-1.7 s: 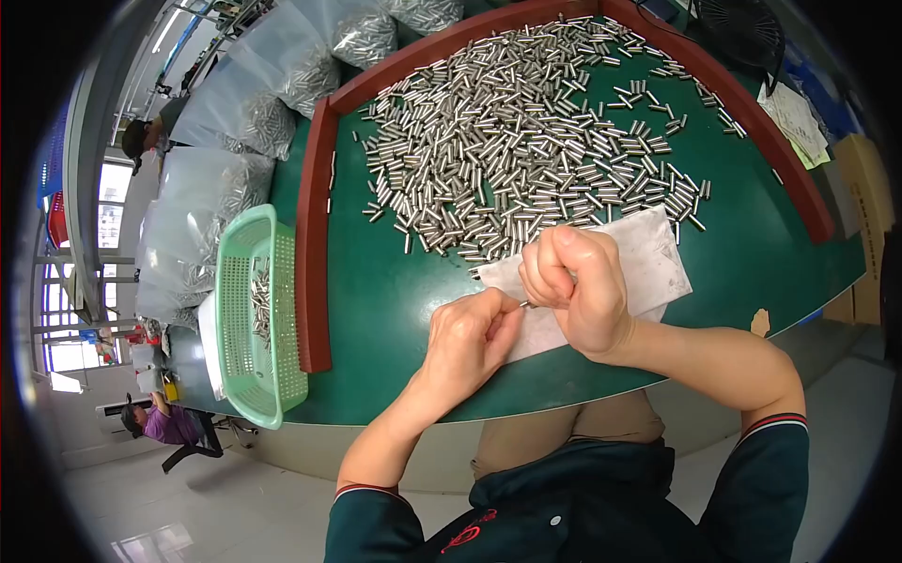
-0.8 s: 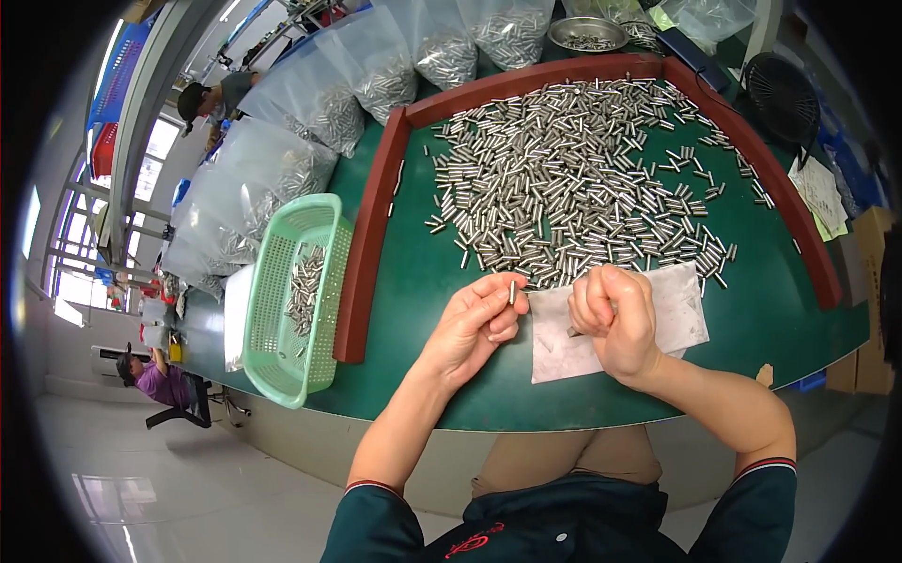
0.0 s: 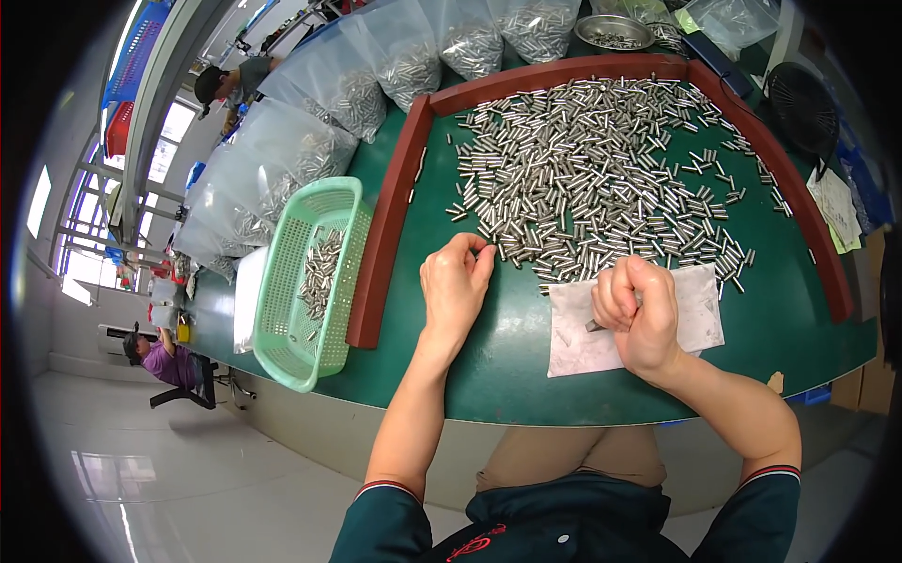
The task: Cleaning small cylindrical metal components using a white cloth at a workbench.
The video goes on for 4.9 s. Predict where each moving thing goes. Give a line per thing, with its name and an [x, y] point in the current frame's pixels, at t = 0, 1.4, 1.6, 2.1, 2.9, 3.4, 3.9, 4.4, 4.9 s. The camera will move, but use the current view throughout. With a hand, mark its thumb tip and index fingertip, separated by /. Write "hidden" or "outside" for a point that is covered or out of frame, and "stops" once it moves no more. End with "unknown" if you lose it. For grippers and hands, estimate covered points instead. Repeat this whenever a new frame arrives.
small metal cylinder: hidden [578, 326] [577, 327] [576, 328] [530, 286] [524, 281] hidden hidden hidden
left hand: [485, 250]/[476, 252] [562, 333]/[557, 332] unknown

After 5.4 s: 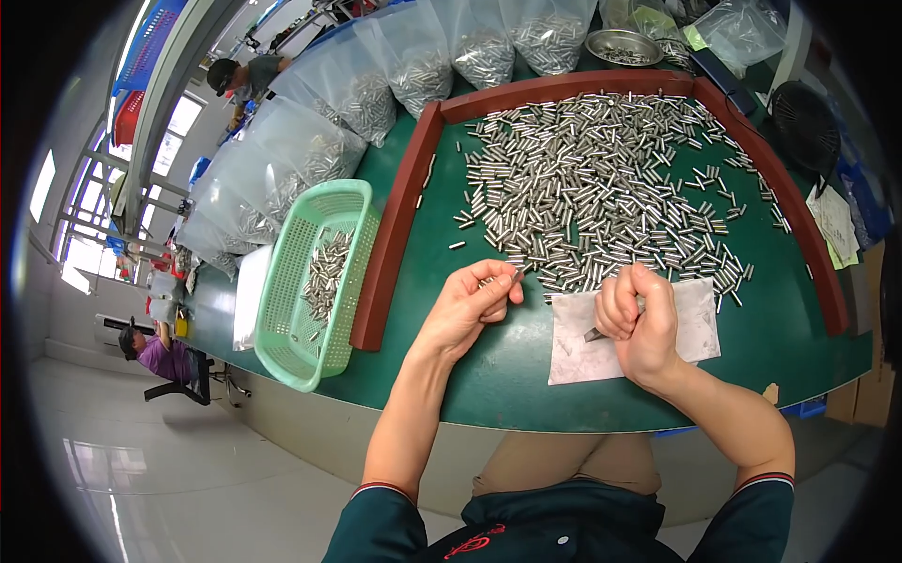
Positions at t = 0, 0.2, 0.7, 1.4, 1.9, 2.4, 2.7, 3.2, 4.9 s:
small metal cylinder: [516, 277] [566, 318] [579, 339] [579, 340] [562, 322] [542, 303] hidden hidden hidden
small metal cylinder: hidden hidden hidden hidden hidden hidden hidden [526, 269] [581, 339]
left hand: [506, 278]/[514, 278] [553, 320]/[551, 318] [565, 346]/[560, 344] [566, 348]/[557, 346] [568, 344]/[562, 342] [531, 301]/[544, 298] [518, 280]/[532, 298] [520, 275]/[510, 271] [571, 347]/[564, 343]
right hand: [632, 267]/[633, 317] [627, 267]/[629, 316] [639, 272]/[633, 323] [634, 280]/[630, 330] [612, 289]/[614, 336] [625, 280]/[629, 329] [626, 273]/[632, 322] [625, 270]/[630, 321] [643, 272]/[640, 321]

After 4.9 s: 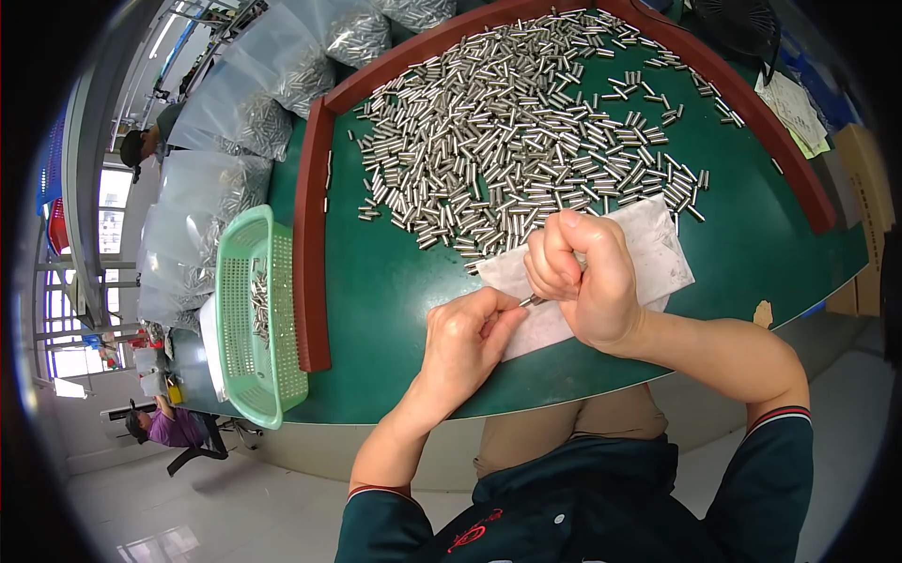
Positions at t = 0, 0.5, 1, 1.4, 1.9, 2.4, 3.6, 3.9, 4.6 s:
small metal cylinder: [524, 303] [525, 303] [516, 297] [462, 270] hidden hidden hidden hidden hidden
handful of metal cylinders: hidden hidden [470, 316] [458, 307] [441, 296] [255, 301] hidden hidden hidden
left hand: [515, 315]/[506, 312] [516, 316]/[508, 313] [500, 299]/[493, 303] [448, 268]/[466, 258] [438, 260]/[461, 256] [258, 296]/[241, 289] [445, 250]/[441, 241] [440, 248]/[441, 240] [430, 252]/[417, 245]
right hand: [564, 215]/[577, 274] [545, 236]/[563, 293] [547, 232]/[564, 285] [551, 219]/[571, 277] [552, 211]/[573, 269] [546, 214]/[567, 272] unknown

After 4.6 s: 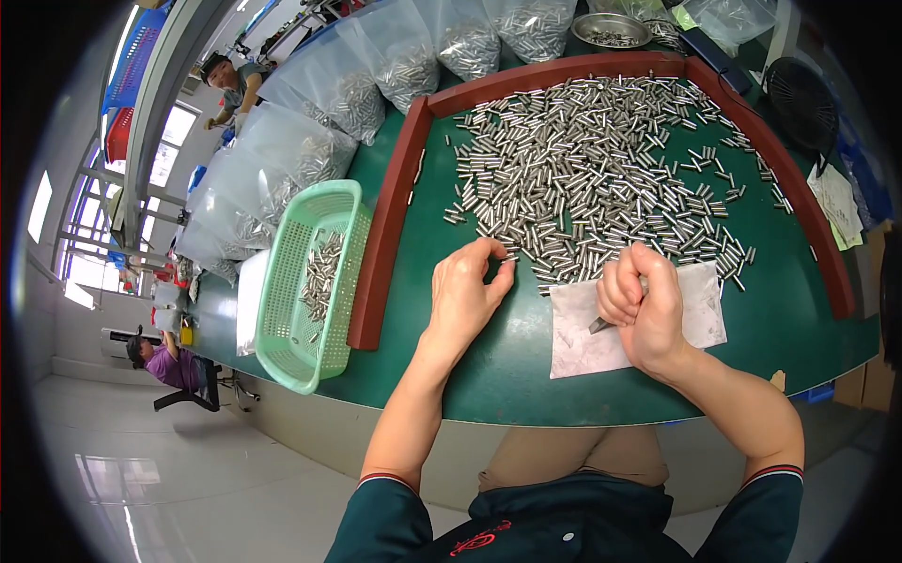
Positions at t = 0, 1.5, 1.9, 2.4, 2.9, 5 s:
small metal cylinder: [507, 259] [529, 272] [568, 329] stops
left hand: [504, 268]/[494, 259] [527, 280]/[529, 274] [568, 337]/[561, 328] [565, 338]/[556, 329] [567, 337]/[557, 329] [566, 337]/[566, 328]

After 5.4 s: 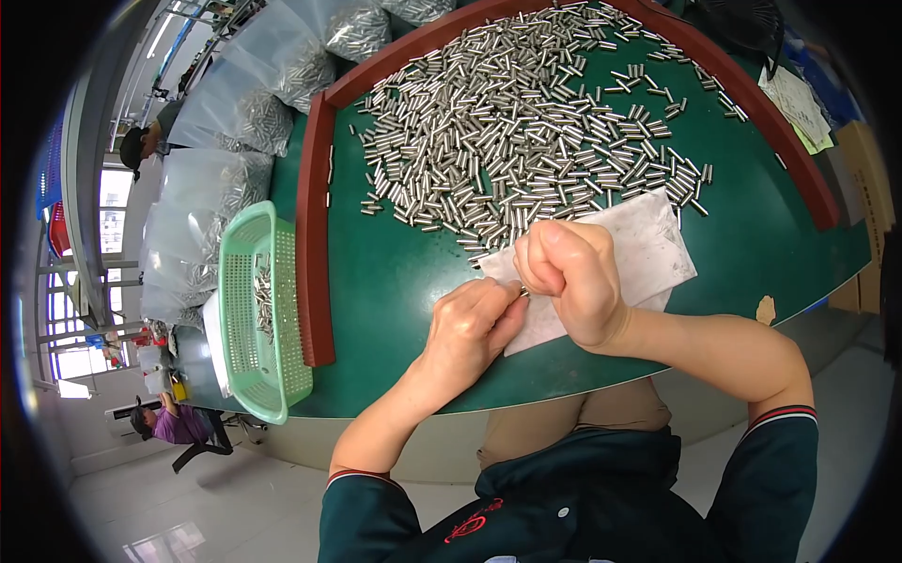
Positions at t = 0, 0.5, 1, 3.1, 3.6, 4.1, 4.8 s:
small metal cylinder: [521, 293] [495, 274] [466, 254] hidden hidden hidden hidden
left hand: [517, 305]/[515, 296] [512, 294]/[509, 294] [448, 248]/[467, 242] [473, 267]/[482, 263] [423, 252]/[441, 272] [468, 273]/[459, 269] [457, 264]/[456, 267]
right hand: [544, 229]/[561, 282] [545, 218]/[562, 273] [554, 210]/[571, 265] [556, 198]/[577, 253] stops

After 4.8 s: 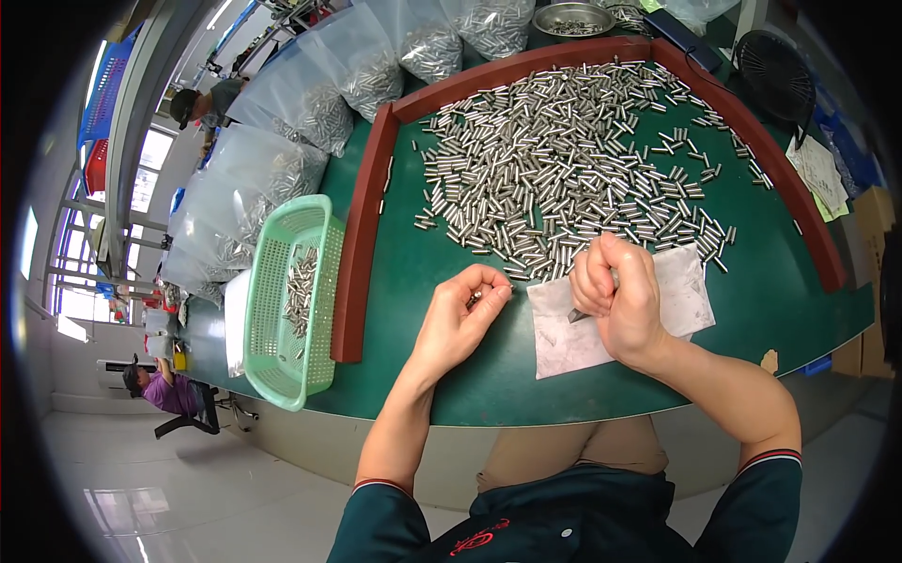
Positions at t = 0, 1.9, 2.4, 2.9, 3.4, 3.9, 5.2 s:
small metal cylinder: hidden [519, 286] [497, 273] [507, 274] [558, 318] [555, 318] [513, 285]
left hand: [504, 288]/[502, 291] [515, 291]/[511, 284] [488, 274]/[496, 263] [499, 279]/[506, 280] [547, 326]/[538, 323] [546, 325]/[537, 324] [506, 283]/[511, 287]
right hand: [601, 244]/[614, 290] [603, 237]/[613, 289] [605, 236]/[613, 285] [607, 240]/[614, 289] [619, 243]/[618, 295] [608, 242]/[610, 294] [600, 247]/[608, 298]

